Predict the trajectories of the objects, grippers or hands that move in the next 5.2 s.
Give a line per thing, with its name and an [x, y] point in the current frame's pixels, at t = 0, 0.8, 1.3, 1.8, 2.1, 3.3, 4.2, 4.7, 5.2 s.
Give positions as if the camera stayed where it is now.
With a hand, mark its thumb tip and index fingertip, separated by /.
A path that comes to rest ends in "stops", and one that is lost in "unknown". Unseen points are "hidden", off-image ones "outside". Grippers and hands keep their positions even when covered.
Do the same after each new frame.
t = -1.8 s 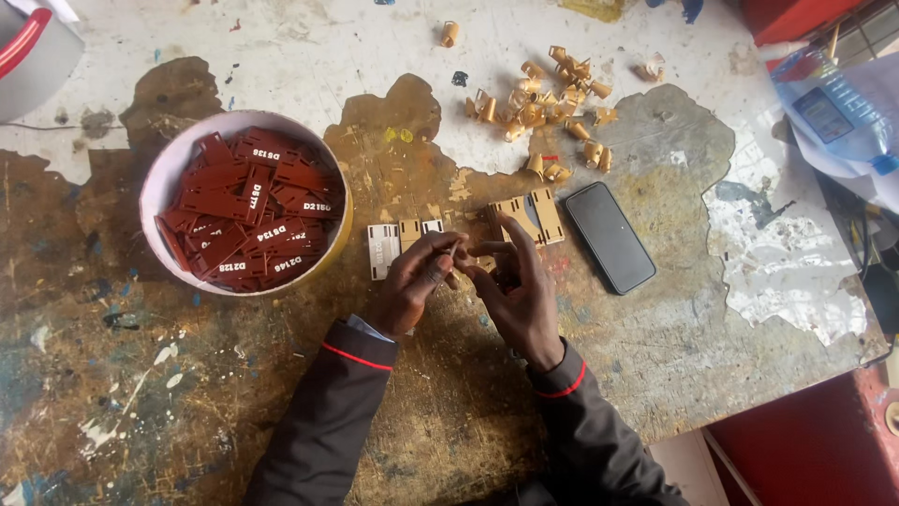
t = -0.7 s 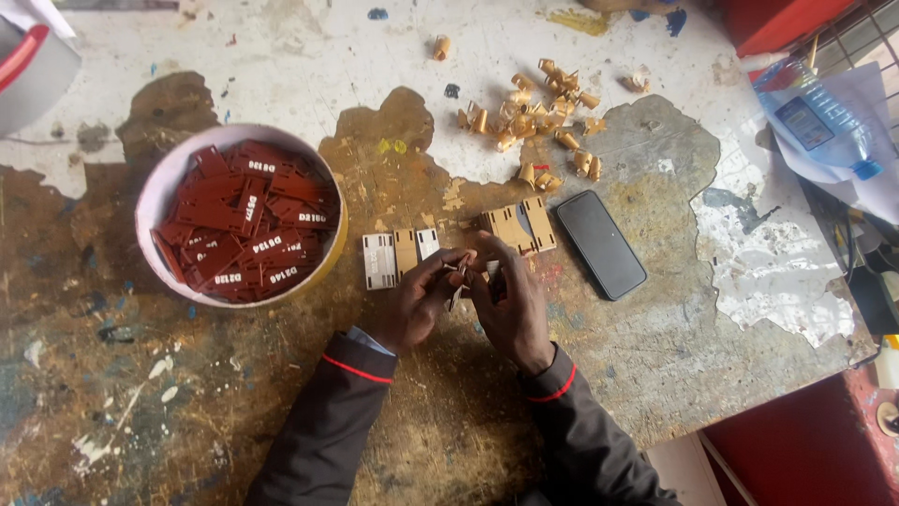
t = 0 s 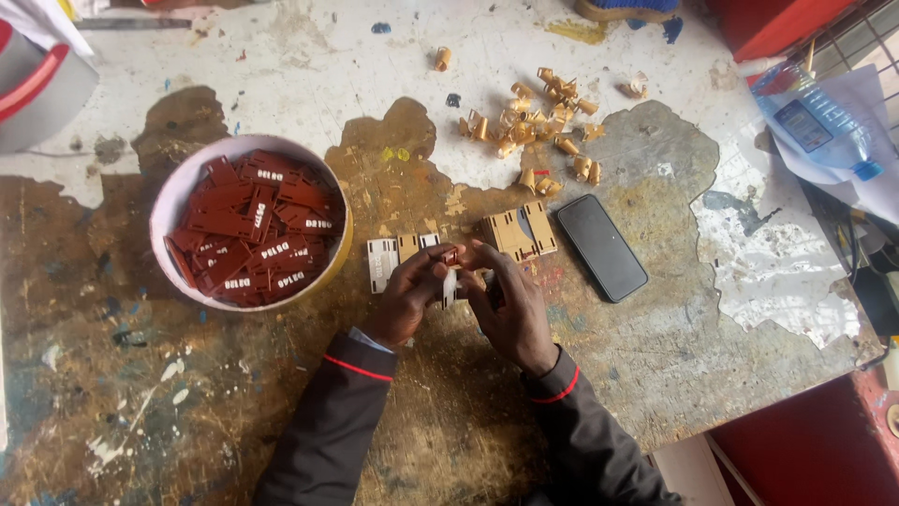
dark red plastic tag with white number: [451, 278] [454, 296] [437, 278] [454, 297] [454, 287] [448, 275] [429, 260] [406, 252] [404, 250]
curled tan backing paper: hidden hidden hidden hidden hidden [460, 280] [463, 283] [487, 282] [450, 300]
left hand: [444, 261]/[459, 245] [456, 277]/[471, 261] [428, 261]/[445, 245] [455, 281]/[470, 264] [449, 271]/[464, 255] [436, 258]/[455, 244] [415, 245]/[436, 227] [392, 236]/[411, 216] [386, 234]/[405, 216]
right hand: [464, 281]/[471, 244] [465, 283]/[459, 276] [466, 279]/[459, 268] [466, 282]/[465, 279] [469, 278]/[470, 281] [473, 277]/[472, 285] [478, 279]/[474, 286] [505, 269]/[505, 272] [451, 293]/[450, 291]

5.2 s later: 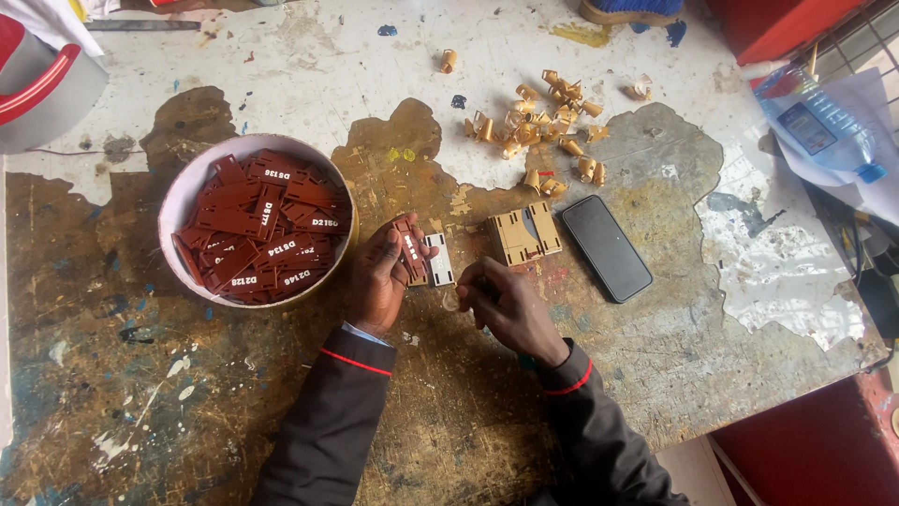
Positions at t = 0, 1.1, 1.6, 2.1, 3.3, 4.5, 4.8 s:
dark red plastic tag with white number: [410, 249] [408, 250] [418, 256] [444, 266] [443, 270] [461, 272] [471, 277]
teal and red utility knife: hidden [488, 303] [480, 300] [491, 335] [495, 351] [502, 296] [507, 298]
curled tan backing paper: [455, 299] [561, 228] stops
left hand: [393, 233]/[411, 216] [408, 241]/[406, 224] [432, 253]/[430, 235] [453, 267]/[451, 254] [452, 266]/[450, 259] [449, 264]/[474, 270] [462, 271]/[481, 281]
right hand: [457, 292]/[456, 289] [454, 290]/[525, 240] [463, 274]/[458, 278] [466, 273]/[457, 282] [460, 281]/[451, 288] [469, 272]/[484, 271] [483, 271]/[486, 271]

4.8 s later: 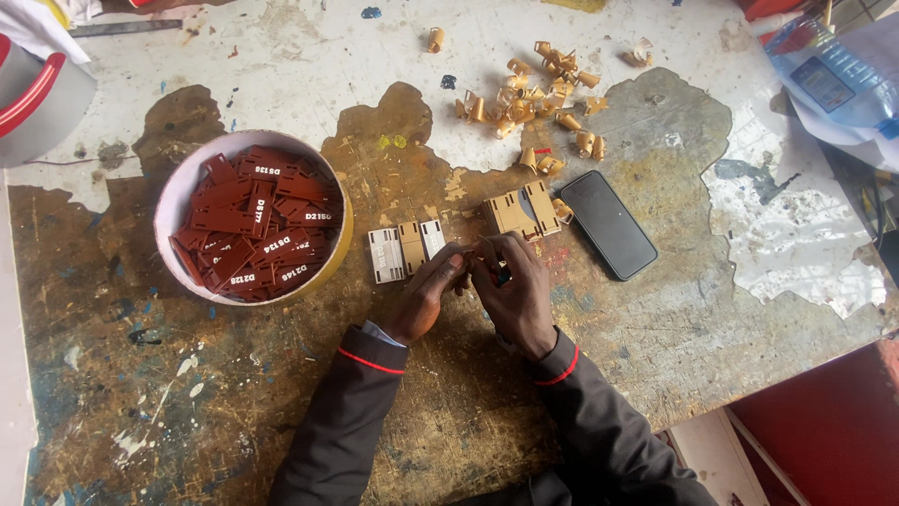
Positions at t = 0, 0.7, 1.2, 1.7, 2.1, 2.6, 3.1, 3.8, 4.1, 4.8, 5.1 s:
dark red plastic tag with white number: [466, 261] [460, 261] [456, 257] [434, 260] [438, 258] [440, 231] [448, 229] [414, 235] [402, 228] stops
teal and red utility knife: [503, 281] [498, 284] [494, 282] [490, 291] [475, 283] [471, 277] [476, 279] [478, 288] [478, 300] [510, 281] [496, 287]
curled tan backing paper: hidden [457, 273] [453, 270] [435, 279] [435, 273] [435, 265] [434, 258] [434, 269] [427, 303] [517, 188] [490, 207]
left hand: [458, 256]/[477, 265] [452, 249]/[478, 242] [446, 245]/[473, 236] [424, 239]/[452, 224] [444, 245]/[463, 230] [454, 212]/[472, 221] [446, 215]/[468, 219] [400, 222]/[427, 208] [381, 215]/[407, 198] stops
right hand: [477, 255]/[480, 255] [472, 262]/[474, 262] [469, 262]/[469, 261] [459, 264]/[471, 268] [439, 262]/[455, 271] [442, 222]/[458, 233] [441, 235]/[454, 244] [443, 274]/[451, 280] [439, 300]/[451, 306] [522, 217]/[572, 170] [509, 241]/[590, 204]

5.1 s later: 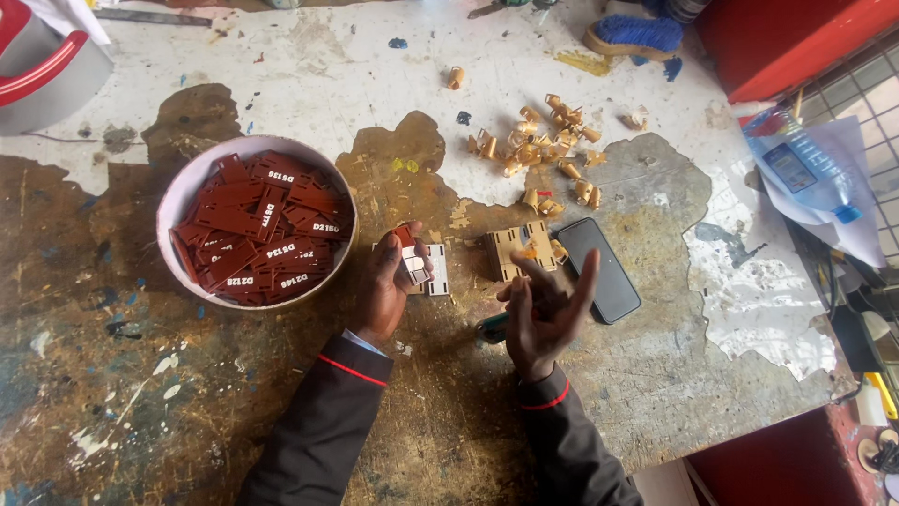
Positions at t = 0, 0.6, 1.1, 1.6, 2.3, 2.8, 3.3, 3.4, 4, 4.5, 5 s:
dark red plastic tag with white number: [412, 254] [416, 257] [433, 263] [451, 273] [456, 277] [439, 261] [438, 268] [439, 272] [444, 275] [444, 283] [445, 264]
teal and red utility knife: [500, 325] [484, 288] [488, 289] [498, 287] [487, 291] [472, 314] [480, 344] [479, 345] [479, 346] [491, 338] [483, 325]
left hand: [393, 240]/[416, 225] [403, 245]/[424, 228] [430, 264]/[442, 236] [447, 274]/[462, 246] [441, 268]/[459, 245] [422, 262]/[437, 248] [439, 270]/[445, 252] [441, 272]/[447, 256] [447, 279]/[448, 263] [445, 289]/[444, 266] [439, 272]/[443, 266]
right hand: [517, 283]/[597, 258] [462, 285]/[472, 256] [461, 286]/[484, 254] [468, 286]/[483, 258] [459, 284]/[466, 254] [450, 295]/[449, 281] [461, 291]/[452, 296] [459, 291]/[450, 298] [461, 290]/[453, 295] [469, 288]/[459, 290] [481, 277]/[469, 270]

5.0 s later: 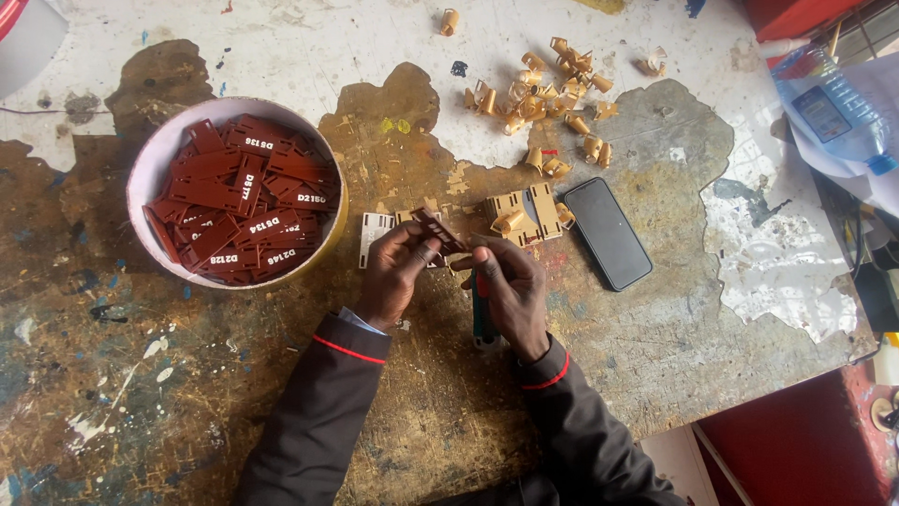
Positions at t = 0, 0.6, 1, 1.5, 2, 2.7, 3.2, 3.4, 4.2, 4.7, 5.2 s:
dark red plastic tag with white number: [440, 233] [410, 216] [407, 219] [409, 222] [407, 224] [408, 224] [409, 226] [411, 226] [417, 234] [419, 230] [427, 225]
teal and red utility knife: [482, 298] [473, 272] [459, 270] [454, 269] [455, 268] [454, 266] [454, 266] [454, 266] [463, 271] [465, 272] [470, 268]
left hand: [435, 241]/[438, 235] [410, 231]/[374, 183] [411, 229]/[383, 185] [411, 233]/[390, 186] [408, 231]/[389, 178] [409, 232]/[390, 179] [409, 235]/[396, 183] [410, 237]/[398, 188] [414, 243]/[411, 195] [420, 241]/[410, 190] [423, 245]/[412, 196]
right hand: [478, 247]/[466, 239] [458, 267]/[461, 221] [450, 277]/[442, 234] [449, 276]/[438, 235] [447, 278]/[437, 239] [445, 276]/[435, 233] [445, 277]/[436, 235] [445, 277]/[434, 237] [450, 281]/[437, 247] [452, 279]/[436, 256] [457, 278]/[444, 247]

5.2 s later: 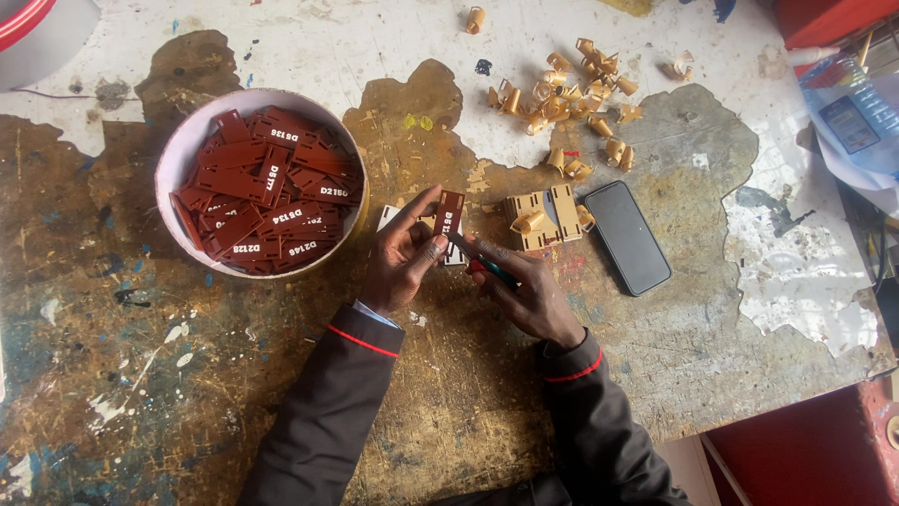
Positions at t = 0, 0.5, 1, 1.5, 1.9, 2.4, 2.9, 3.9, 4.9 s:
teal and red utility knife: [490, 267] [489, 261] [500, 260] [503, 260] [518, 255] [520, 260] [492, 274] [484, 277] [484, 278]
left hand: [444, 242]/[435, 193] [446, 237]/[418, 175] [462, 258]/[437, 190] [473, 262]/[451, 194] [470, 256]/[436, 185] [457, 245]/[423, 182] [446, 237]/[417, 186] [446, 242]/[436, 193] [450, 247]/[446, 201]
right hand: [477, 276]/[465, 245] [483, 268]/[481, 224] [480, 263]/[491, 220] [482, 264]/[496, 227] [492, 255]/[507, 222] [491, 255]/[514, 212] [477, 261]/[466, 251] [464, 270]/[459, 271] [463, 281]/[469, 278]

